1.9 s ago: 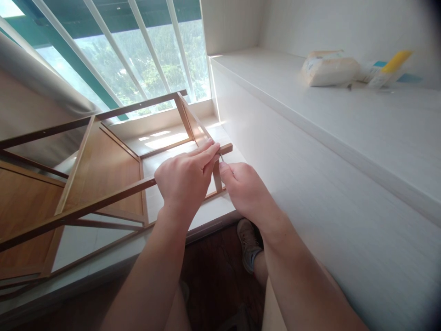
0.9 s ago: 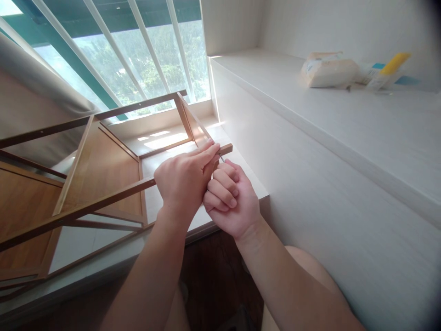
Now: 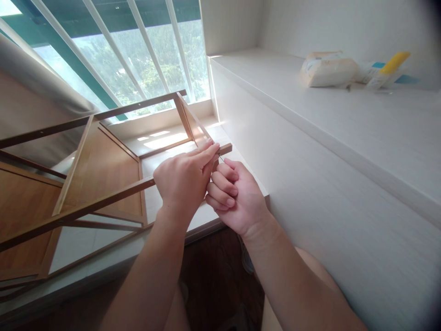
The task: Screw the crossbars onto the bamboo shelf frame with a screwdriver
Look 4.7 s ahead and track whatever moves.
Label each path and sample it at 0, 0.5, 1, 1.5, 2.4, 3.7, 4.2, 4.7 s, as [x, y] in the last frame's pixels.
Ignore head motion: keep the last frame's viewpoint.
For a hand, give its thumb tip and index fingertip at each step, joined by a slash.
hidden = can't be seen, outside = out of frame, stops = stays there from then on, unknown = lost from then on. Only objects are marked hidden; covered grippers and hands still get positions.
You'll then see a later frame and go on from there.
small metal hex key: [223, 160] [222, 160] [221, 160] [222, 159] [221, 161] [229, 166] stops
right hand: [225, 161]/[236, 181] [224, 160]/[234, 180] [218, 164]/[229, 185] [225, 163]/[241, 180] [222, 160]/[234, 180] [227, 154]/[234, 180] [224, 170]/[241, 175] [225, 169]/[247, 186]

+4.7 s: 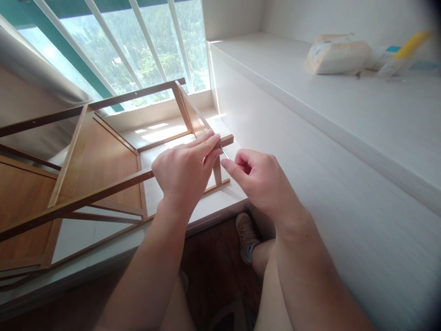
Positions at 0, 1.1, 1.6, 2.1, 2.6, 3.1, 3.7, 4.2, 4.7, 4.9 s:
right hand: [225, 160]/[248, 178] [224, 159]/[235, 179] [220, 161]/[239, 179] [228, 154]/[231, 180] [227, 162]/[238, 179] [229, 156]/[234, 175] [226, 153]/[229, 178] [226, 158]/[231, 180] [227, 157]/[231, 179] [228, 158]/[232, 177]

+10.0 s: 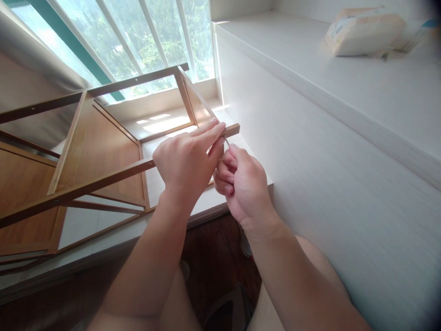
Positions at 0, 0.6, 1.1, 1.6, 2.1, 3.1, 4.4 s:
right hand: [229, 146]/[240, 168] [227, 147]/[233, 168] [230, 146]/[243, 164] [231, 142]/[241, 165] [225, 144]/[235, 170] [227, 148]/[229, 170] [232, 144]/[228, 165]

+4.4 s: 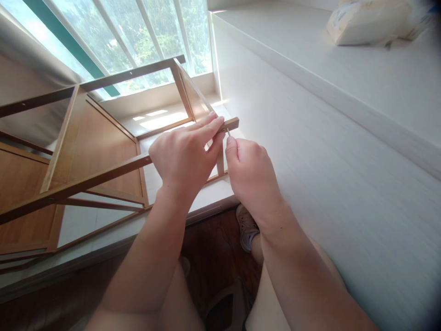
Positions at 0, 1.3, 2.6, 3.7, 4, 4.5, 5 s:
right hand: [230, 138]/[226, 160] [225, 136]/[234, 161] [224, 138]/[229, 164] [227, 130]/[239, 158] [223, 131]/[236, 161] [223, 138]/[234, 166] [224, 137]/[232, 165]

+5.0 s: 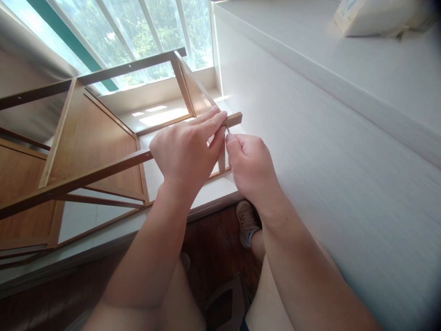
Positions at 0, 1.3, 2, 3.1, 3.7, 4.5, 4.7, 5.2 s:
small metal hex key: [228, 131] [228, 133] [227, 132] [227, 130] [228, 128] [234, 134] [237, 138] [237, 138]
right hand: [227, 132]/[234, 161] [227, 137]/[238, 160] [227, 138]/[230, 161] [225, 131]/[234, 157] [232, 131]/[247, 150] [248, 125]/[242, 150] [235, 144]/[244, 153] [238, 148]/[249, 156]

